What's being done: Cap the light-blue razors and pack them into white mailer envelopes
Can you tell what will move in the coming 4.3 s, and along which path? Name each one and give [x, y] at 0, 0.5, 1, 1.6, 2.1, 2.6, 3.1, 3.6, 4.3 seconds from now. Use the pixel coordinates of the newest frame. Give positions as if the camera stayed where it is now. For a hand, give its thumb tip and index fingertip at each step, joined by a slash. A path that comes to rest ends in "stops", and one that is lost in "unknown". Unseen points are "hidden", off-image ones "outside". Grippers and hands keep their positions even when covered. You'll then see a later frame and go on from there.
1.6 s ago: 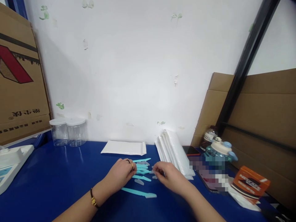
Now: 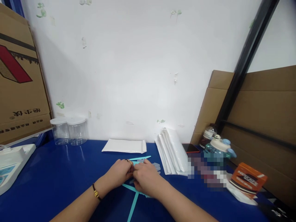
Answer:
light-blue razor: [133, 206] [133, 206] [133, 206] [133, 206] [133, 206] [129, 199] [144, 186] stops
light-blue razor: hidden [135, 163] [138, 164] [138, 165] [138, 165] [130, 185] stops
light-blue razor: hidden hidden hidden hidden hidden hidden hidden [136, 165] [140, 173]
clear plastic razor cap: hidden [152, 163] [149, 163] [149, 165] [148, 165] [154, 184] hidden hidden hidden
clear plastic razor cap: hidden [155, 174] [155, 174] [155, 174] [155, 174] [155, 174] [152, 174] [152, 166] [151, 174]
left hand: [133, 172]/[130, 174] [130, 165]/[128, 167] [132, 167]/[131, 167] [131, 166]/[130, 167] [133, 166]/[131, 167] [138, 206]/[135, 178] [134, 173]/[135, 170] [130, 168]/[129, 169] [134, 173]/[134, 176]
right hand: [135, 181]/[136, 180] [154, 161]/[153, 164] [152, 166]/[151, 167] [154, 165]/[153, 167] [151, 165]/[150, 166] [160, 174]/[157, 174] [159, 178]/[156, 176] [156, 168]/[153, 168] [152, 175]/[150, 175]

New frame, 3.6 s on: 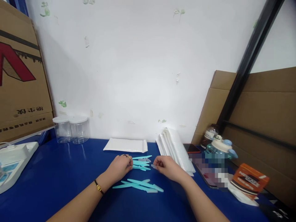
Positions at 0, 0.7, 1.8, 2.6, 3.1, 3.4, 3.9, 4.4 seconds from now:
light-blue razor: [138, 165] [142, 173] [140, 179] stops
light-blue razor: hidden hidden [139, 168] [141, 169] [141, 169] [140, 168] [142, 169] [138, 177]
clear plastic razor cap: [154, 166] [152, 173] [153, 179] [153, 179] [153, 179] [153, 179] [153, 179] hidden
clear plastic razor cap: hidden hidden [153, 170] [151, 169] [151, 169] [150, 169] [150, 169] [150, 179]
left hand: [131, 167]/[131, 168] [135, 172]/[135, 175] [133, 167]/[133, 168] [134, 167]/[134, 168] [135, 167]/[135, 169] [134, 167]/[134, 168] [136, 168]/[136, 169] [135, 168]/[136, 166]
right hand: [158, 167]/[154, 168] [154, 175]/[151, 175] [157, 173]/[154, 171] [155, 171]/[153, 171] [155, 172]/[153, 171] [154, 172]/[152, 172] [152, 173]/[150, 172] [163, 164]/[159, 165]

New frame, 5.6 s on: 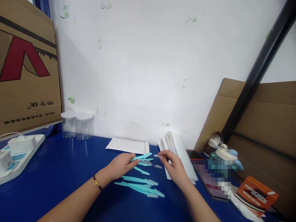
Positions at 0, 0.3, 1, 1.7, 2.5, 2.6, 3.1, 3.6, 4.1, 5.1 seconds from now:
light-blue razor: [140, 157] [141, 156] [144, 160] [140, 181] [140, 181] [140, 181] [140, 181] hidden hidden hidden
light-blue razor: [143, 164] [143, 164] [143, 164] [143, 164] [143, 164] [143, 164] [143, 164] [140, 165] [140, 166] [139, 172]
clear plastic razor cap: [157, 155] [157, 155] [155, 158] [153, 183] hidden hidden hidden hidden hidden hidden
clear plastic razor cap: [158, 166] [158, 166] [158, 166] [158, 166] [153, 169] [152, 168] [150, 173] [150, 177] stops
left hand: [139, 160]/[132, 167] [139, 157]/[138, 166] [139, 160]/[138, 170] [139, 175]/[135, 177] [133, 165]/[132, 168] [133, 164]/[132, 168] [137, 171]/[136, 173] [135, 163]/[132, 165] [135, 164]/[132, 167] [129, 159]/[127, 163]
right hand: [161, 156]/[159, 156] [163, 156]/[159, 154] [160, 158]/[157, 156] [161, 166]/[158, 166] [158, 170]/[155, 172] [157, 169]/[154, 172] [152, 172]/[149, 176] [155, 164]/[152, 166] [154, 166]/[150, 169] [158, 164]/[155, 166]

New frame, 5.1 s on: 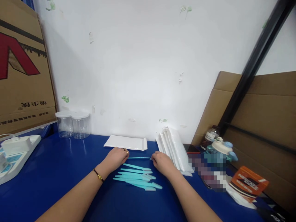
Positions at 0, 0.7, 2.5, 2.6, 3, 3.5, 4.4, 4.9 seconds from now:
white bubble mailer envelope: [126, 142] [126, 142] [126, 142] [126, 142] [126, 142] [128, 142] [139, 148] [143, 151]
bunch of light-blue razors: [137, 178] [140, 175] [151, 180] [154, 180] [164, 179] [164, 166] [177, 132] [164, 129]
left hand: [127, 156]/[125, 159] [134, 178]/[138, 157] [158, 167]/[154, 168] unknown
right hand: [155, 159]/[153, 161] [150, 164]/[147, 169] [146, 153]/[140, 141] [152, 153]/[149, 136] [161, 159]/[158, 168] [151, 158]/[148, 161] [170, 121]/[164, 124] [152, 125]/[149, 122]

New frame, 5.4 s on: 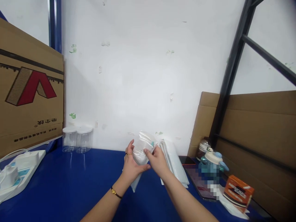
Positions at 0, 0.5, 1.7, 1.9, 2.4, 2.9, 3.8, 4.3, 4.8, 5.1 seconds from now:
white bubble mailer envelope: [140, 158] [142, 173] [138, 186] [144, 187] [141, 186] [147, 174] [144, 166] [143, 168] [142, 166] [141, 166]
stack of white mailer envelopes: [174, 163] [174, 163] [174, 163] [174, 163] [174, 163] [173, 164] [160, 162] [156, 164] [157, 165] [153, 165]
white bubble mailer envelope: [178, 162] hidden hidden hidden hidden [179, 162] [164, 161] [156, 159] [163, 163] [159, 163]
left hand: [147, 161]/[132, 141] [143, 155]/[145, 154] [145, 154]/[150, 158] [145, 154]/[146, 152] [147, 159]/[146, 158] [147, 162]/[143, 160] [145, 165]/[142, 155] [153, 155]/[151, 153] unknown
right hand: [146, 148]/[146, 142] [156, 152]/[156, 138] [153, 159]/[146, 159] [152, 158]/[148, 159] [155, 159]/[159, 166] [175, 152]/[176, 147] [165, 160]/[164, 160] [167, 156]/[166, 155] [168, 160]/[169, 158] [160, 163]/[163, 156]

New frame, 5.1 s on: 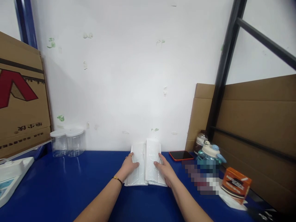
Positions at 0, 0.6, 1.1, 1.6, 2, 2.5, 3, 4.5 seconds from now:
white bubble mailer envelope: [136, 165] [107, 166] [80, 167] stops
stack of white mailer envelopes: [148, 164] [93, 163] stops
white bubble mailer envelope: [154, 162] [104, 160] [104, 162] [111, 158] [127, 182] [139, 158] [132, 156] [121, 161]
right hand: [155, 161]/[159, 154] [104, 162]/[115, 152] [111, 158]/[113, 154] [113, 149]/[113, 148] [150, 150]/[148, 149] [154, 155]/[153, 158] [155, 156]/[152, 158] [138, 178]/[138, 175]

